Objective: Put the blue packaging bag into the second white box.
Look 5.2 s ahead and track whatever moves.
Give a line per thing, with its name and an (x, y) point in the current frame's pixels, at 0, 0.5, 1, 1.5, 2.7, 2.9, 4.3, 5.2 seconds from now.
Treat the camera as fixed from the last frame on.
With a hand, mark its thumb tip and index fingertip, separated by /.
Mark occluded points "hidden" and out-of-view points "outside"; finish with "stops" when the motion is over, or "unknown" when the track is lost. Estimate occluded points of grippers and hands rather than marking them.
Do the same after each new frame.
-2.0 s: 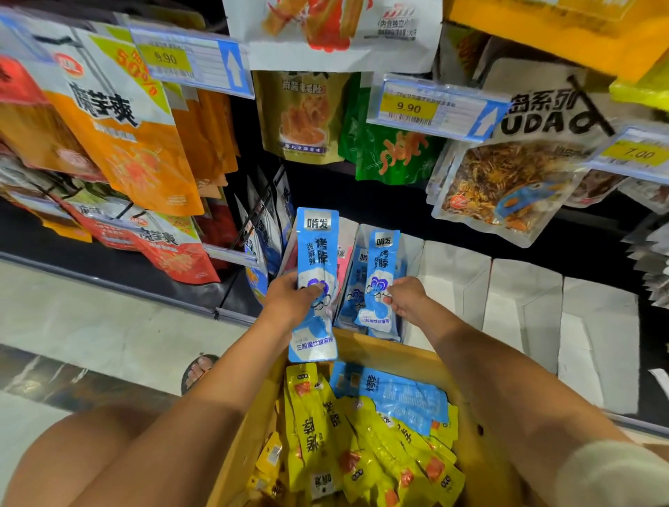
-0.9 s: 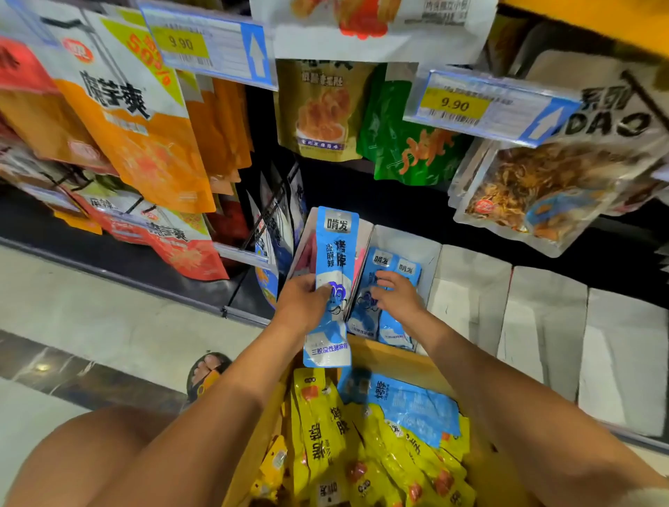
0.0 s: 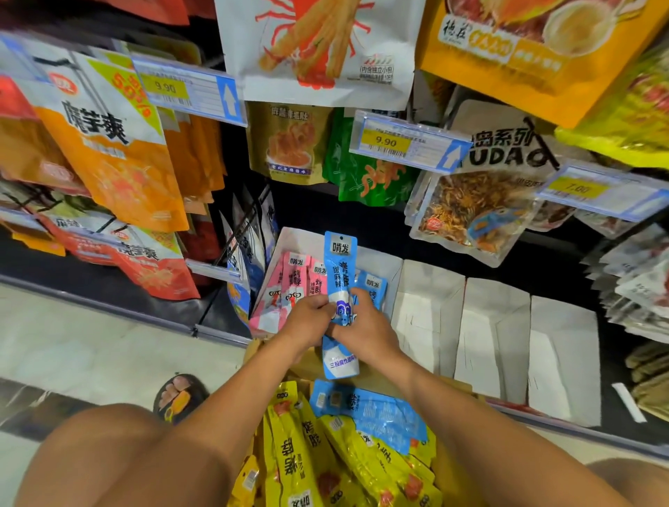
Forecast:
blue snack packet: (340, 303) (368, 302) (366, 311) stops
blue snack packet: (376, 413) (376, 413) (376, 413) (376, 413) (370, 409) (368, 410) (356, 357) (311, 341)
blue snack packet: hidden hidden hidden hidden hidden hidden (395, 438) (373, 410)
left hand: (332, 306)/(345, 306) (321, 352)/(319, 328) (326, 367)/(320, 341) (325, 370)/(318, 342) (321, 388)/(320, 344) (321, 388)/(319, 345) (363, 349)/(365, 347) (325, 339)/(320, 340)
right hand: (323, 323)/(345, 293) (350, 299)/(375, 280) (351, 314)/(374, 296) (347, 322)/(370, 302) (387, 422)/(380, 399) (385, 421)/(380, 400) (364, 353)/(368, 351) (377, 421)/(370, 411)

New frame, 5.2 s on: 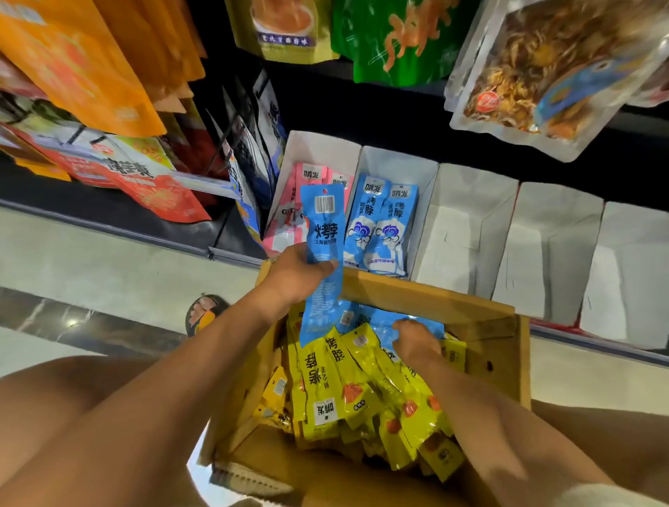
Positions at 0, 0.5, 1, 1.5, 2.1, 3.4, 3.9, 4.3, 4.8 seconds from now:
blue snack packet: (323, 261) (320, 259) (325, 253) (331, 246) (345, 231) (310, 212) (306, 209) (314, 212) (354, 223)
blue snack packet: (397, 329) (390, 328) (391, 330) (413, 319) (440, 256) (385, 214) (363, 219) stops
left hand: (340, 258)/(334, 259) (341, 255)/(323, 264) (337, 247)/(334, 245) (347, 241)/(347, 234) (364, 204)/(366, 202) (306, 196)/(315, 184) (299, 193)/(300, 182) (308, 197)/(310, 185) (351, 218)/(341, 202)
right hand: (401, 340)/(394, 330) (398, 336)/(397, 330) (416, 341)/(411, 330) (431, 327)/(427, 318) (430, 231)/(425, 238) (387, 218)/(387, 217) (370, 220)/(371, 221) (378, 224)/(376, 223) (336, 251)/(352, 202)

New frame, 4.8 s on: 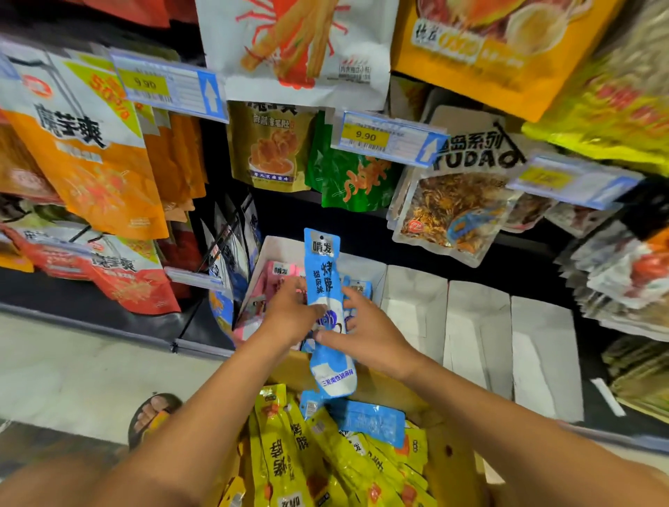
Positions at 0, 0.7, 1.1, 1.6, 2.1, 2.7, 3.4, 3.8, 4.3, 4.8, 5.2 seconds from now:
blue snack packet: (327, 312) (353, 306) (355, 316) (355, 318) (367, 311) stops
blue snack packet: (358, 417) (358, 417) (358, 417) (358, 417) (358, 417) (358, 417) (344, 416) (350, 426) (369, 449) (384, 430) (382, 374)
left hand: (324, 307)/(316, 294) (290, 383)/(308, 343) (293, 393)/(307, 351) (293, 389)/(306, 350) (291, 396)/(302, 351) (291, 406)/(304, 353) (292, 421)/(303, 355) (293, 411)/(302, 354) (297, 403)/(299, 362) (325, 415)/(324, 386) (351, 407)/(350, 379)
right hand: (314, 334)/(326, 295) (334, 301)/(356, 286) (338, 315)/(357, 300) (337, 318)/(358, 301) (362, 347)/(366, 334) (381, 428)/(380, 406) (367, 439)/(372, 413) (370, 433)/(376, 429) (371, 458)/(382, 436) (403, 430)/(405, 426) (393, 391)/(403, 392)

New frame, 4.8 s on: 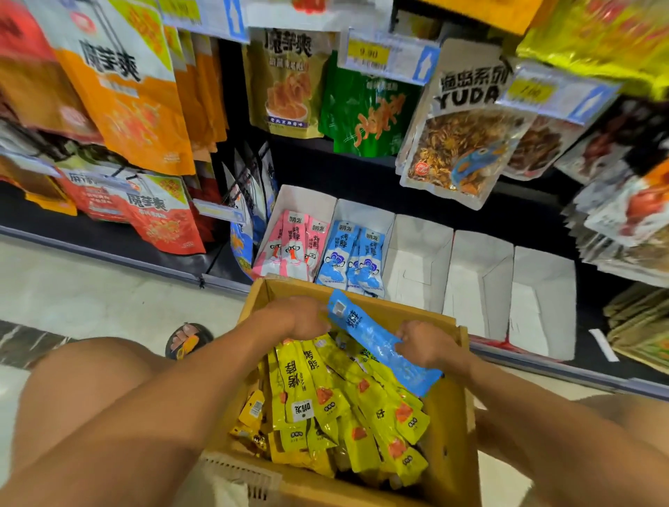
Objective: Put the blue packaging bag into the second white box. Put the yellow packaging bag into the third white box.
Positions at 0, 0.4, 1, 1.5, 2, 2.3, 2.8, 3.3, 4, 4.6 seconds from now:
blue snack packet: (383, 343) (379, 281) (356, 239) (377, 225) (359, 252) stops
left hand: (332, 326)/(332, 307) (353, 306)/(353, 289) (341, 237)/(358, 231) (350, 223)/(351, 214) (325, 247)/(324, 230) (328, 250)/(325, 235) (319, 273)/(317, 254) (298, 372)/(300, 344) (292, 433)/(290, 423) (294, 419)/(293, 407)
right hand: (400, 345)/(403, 344) (390, 300)/(399, 302) (358, 263)/(367, 237) (360, 239)/(379, 217) (355, 263)/(365, 243) (348, 268)/(361, 248) (364, 281)/(374, 260) (375, 355)/(381, 329) (343, 458)/(369, 437) (383, 388)/(382, 390)

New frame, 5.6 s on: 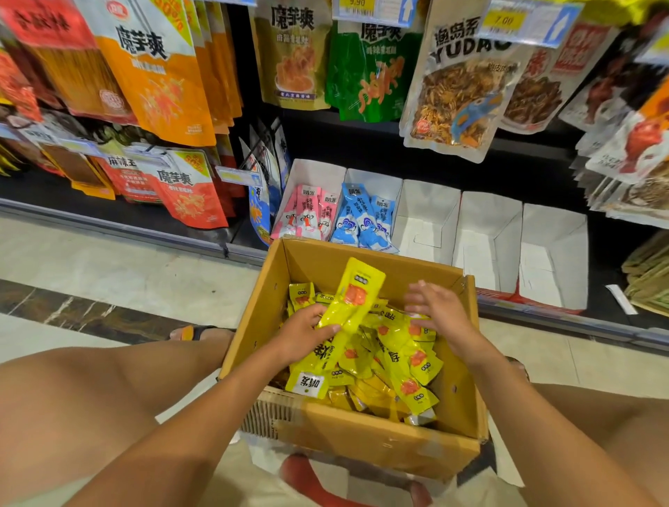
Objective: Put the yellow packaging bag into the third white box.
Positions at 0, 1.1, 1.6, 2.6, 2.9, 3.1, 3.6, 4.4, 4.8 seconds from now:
yellow snack packet: (337, 327) (315, 323) (317, 286) (357, 204) (351, 212) (359, 212) (380, 224) (390, 205) (405, 209)
yellow snack packet: hidden (387, 345) (389, 299) (381, 217) (412, 178) (392, 199) (368, 204) (349, 163) (374, 191)
left hand: (341, 326)/(337, 323) (317, 321)/(322, 310) (321, 283)/(327, 276) (381, 197)/(380, 194) (360, 185)/(357, 196) (357, 183)/(374, 197) (379, 209)/(374, 202) (351, 173)/(357, 164) (380, 197)/(382, 188)
right hand: (421, 282)/(407, 288) (412, 375)/(398, 365) (411, 260)/(407, 252) (391, 213)/(391, 217) (414, 196)/(416, 197) (403, 207)/(404, 195) (383, 215)/(390, 207) (416, 200)/(415, 201) (421, 169)/(416, 171)

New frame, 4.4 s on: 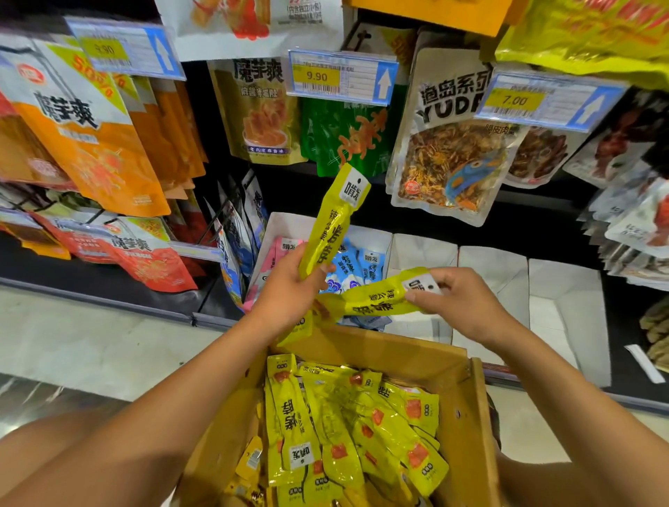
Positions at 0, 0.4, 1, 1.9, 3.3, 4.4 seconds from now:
yellow snack packet: (376, 296) (394, 307) (390, 303) (428, 271) (396, 301) (399, 281)
yellow snack packet: (323, 249) (355, 283) (351, 295) (341, 274) (332, 279) (375, 288)
left hand: (327, 261)/(333, 250) (363, 291)/(364, 279) (372, 313)/(367, 293) (338, 270)/(346, 268) (323, 284)/(333, 276) (376, 292)/(369, 287)
right hand: (408, 292)/(407, 291) (413, 258)/(407, 257) (411, 245)/(409, 249) (444, 272)/(442, 272) (389, 322)/(392, 294) (362, 316)/(379, 280)

